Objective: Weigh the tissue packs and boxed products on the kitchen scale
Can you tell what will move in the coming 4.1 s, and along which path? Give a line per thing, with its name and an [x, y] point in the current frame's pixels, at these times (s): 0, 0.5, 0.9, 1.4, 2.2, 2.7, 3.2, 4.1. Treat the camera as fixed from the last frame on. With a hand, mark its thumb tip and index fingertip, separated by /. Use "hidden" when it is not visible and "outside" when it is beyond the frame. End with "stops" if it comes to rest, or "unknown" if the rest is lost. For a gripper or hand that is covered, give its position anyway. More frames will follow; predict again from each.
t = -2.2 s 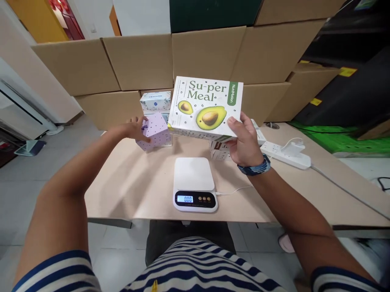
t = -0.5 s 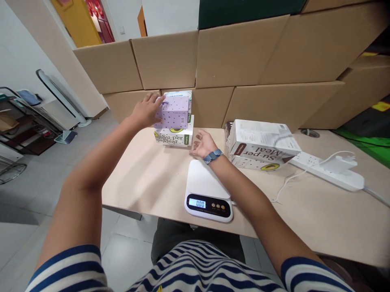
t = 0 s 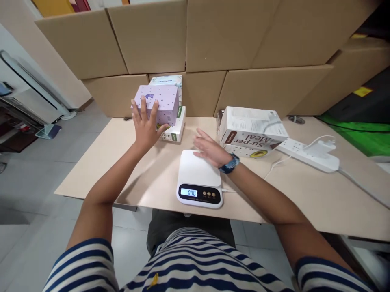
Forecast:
white avocado Super Meal box with green label: [174, 130] [167, 127] [164, 126] [139, 168] [150, 163] [155, 160] [158, 167] [165, 141]
purple dotted box: [157, 104] [158, 103] [156, 100] [122, 146] [141, 140] [153, 132] [149, 152] [163, 123]
floral tissue pack: [154, 127] [154, 127] [154, 127] [154, 127] [169, 127] [188, 103] [139, 124] [156, 101]
left hand: [172, 128]/[158, 104] [156, 113]/[130, 93] [147, 110]/[144, 105] [118, 163]/[112, 163] [140, 162]/[126, 145] [148, 148]/[129, 119] [148, 169]/[137, 150] [159, 139]/[152, 130]
right hand: [192, 135]/[194, 129] [174, 113]/[172, 123] [174, 110]/[174, 116] unknown

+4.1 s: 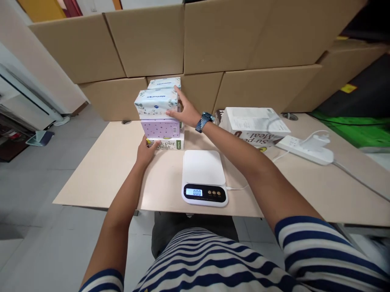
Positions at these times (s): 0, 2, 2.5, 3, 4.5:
white avocado Super Meal box with green label: [166, 143] [175, 142] stops
white Super Meal box with brown label and fine print: [255, 124] [207, 159] [215, 159] [220, 159] [176, 155]
left hand: [160, 141]/[153, 133] [163, 148]/[168, 140] [178, 152]/[193, 146] [181, 152]/[197, 146] [146, 167]/[146, 144]
right hand: [164, 112]/[169, 86] [251, 153]/[226, 146] [249, 144]/[225, 151] [249, 145]/[230, 150] [196, 167]/[197, 138]

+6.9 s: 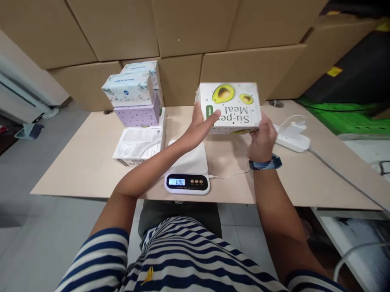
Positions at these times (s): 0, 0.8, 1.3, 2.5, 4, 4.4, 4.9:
white avocado Super Meal box with green label: [230, 107] [191, 150] [188, 147] [189, 149] [179, 152] stops
left hand: [213, 112]/[204, 96] [163, 153]/[171, 142] [149, 163]/[151, 140] [121, 174]/[127, 167] [102, 132]/[124, 133] [107, 127]/[131, 127] [108, 128]/[130, 128]
right hand: [258, 120]/[245, 113] [220, 140]/[214, 140] [225, 134]/[220, 133] [223, 135]/[210, 143] [210, 138]/[196, 142] [212, 140]/[195, 140] [208, 141]/[195, 139]

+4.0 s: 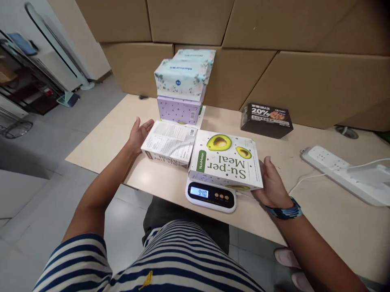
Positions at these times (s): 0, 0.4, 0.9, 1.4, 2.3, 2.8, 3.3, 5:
white avocado Super Meal box with green label: [225, 160] [230, 159] [231, 159] [232, 158] [224, 158] [169, 137] [170, 136] [168, 131]
left hand: [139, 113]/[157, 119] [146, 109]/[166, 115] [146, 110]/[165, 115] [146, 110]/[167, 120] [202, 177]/[195, 151] [108, 137]/[121, 100] [146, 143]/[144, 125] [140, 114]/[166, 117]
right hand: [263, 152]/[238, 150] [269, 156]/[241, 149] [263, 156]/[241, 147] [280, 155]/[258, 145] [259, 178]/[258, 158] [207, 178]/[213, 123] [185, 155]/[197, 121] unknown

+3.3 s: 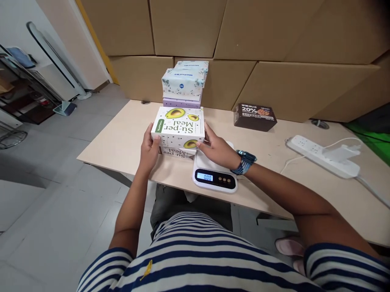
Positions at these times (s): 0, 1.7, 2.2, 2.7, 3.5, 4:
dark brown chocolate oat crisp box: [255, 117] [255, 117] [255, 117] [255, 109] [254, 123] [264, 132]
left hand: [158, 134]/[153, 122] [150, 112]/[170, 116] [107, 120]/[129, 99] [262, 107]/[241, 105] unknown

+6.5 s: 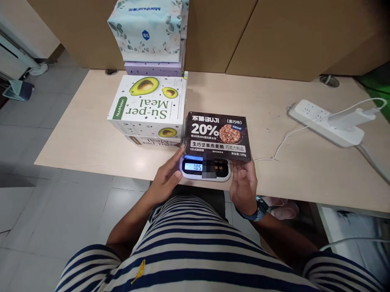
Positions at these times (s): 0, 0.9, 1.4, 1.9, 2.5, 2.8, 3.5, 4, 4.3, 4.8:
dark brown chocolate oat crisp box: [216, 138] [221, 142] [157, 98] [138, 90] [136, 92] [177, 79] [225, 135] [218, 135] stops
left hand: [181, 174]/[184, 148] [195, 198]/[189, 157] [127, 138]/[117, 106] [113, 126]/[105, 107] [104, 116]/[78, 82] [133, 149]/[82, 84] [200, 177]/[192, 143] [189, 164]/[184, 136] [186, 162]/[181, 135] [180, 158]/[181, 140]
right hand: [238, 168]/[239, 145] [255, 170]/[244, 158] [199, 141]/[199, 103] [168, 136]/[167, 98] [170, 103]/[187, 68] [201, 139]/[238, 52] [235, 156]/[274, 114] [224, 157]/[236, 129] [223, 157]/[234, 129] [222, 162]/[239, 129]

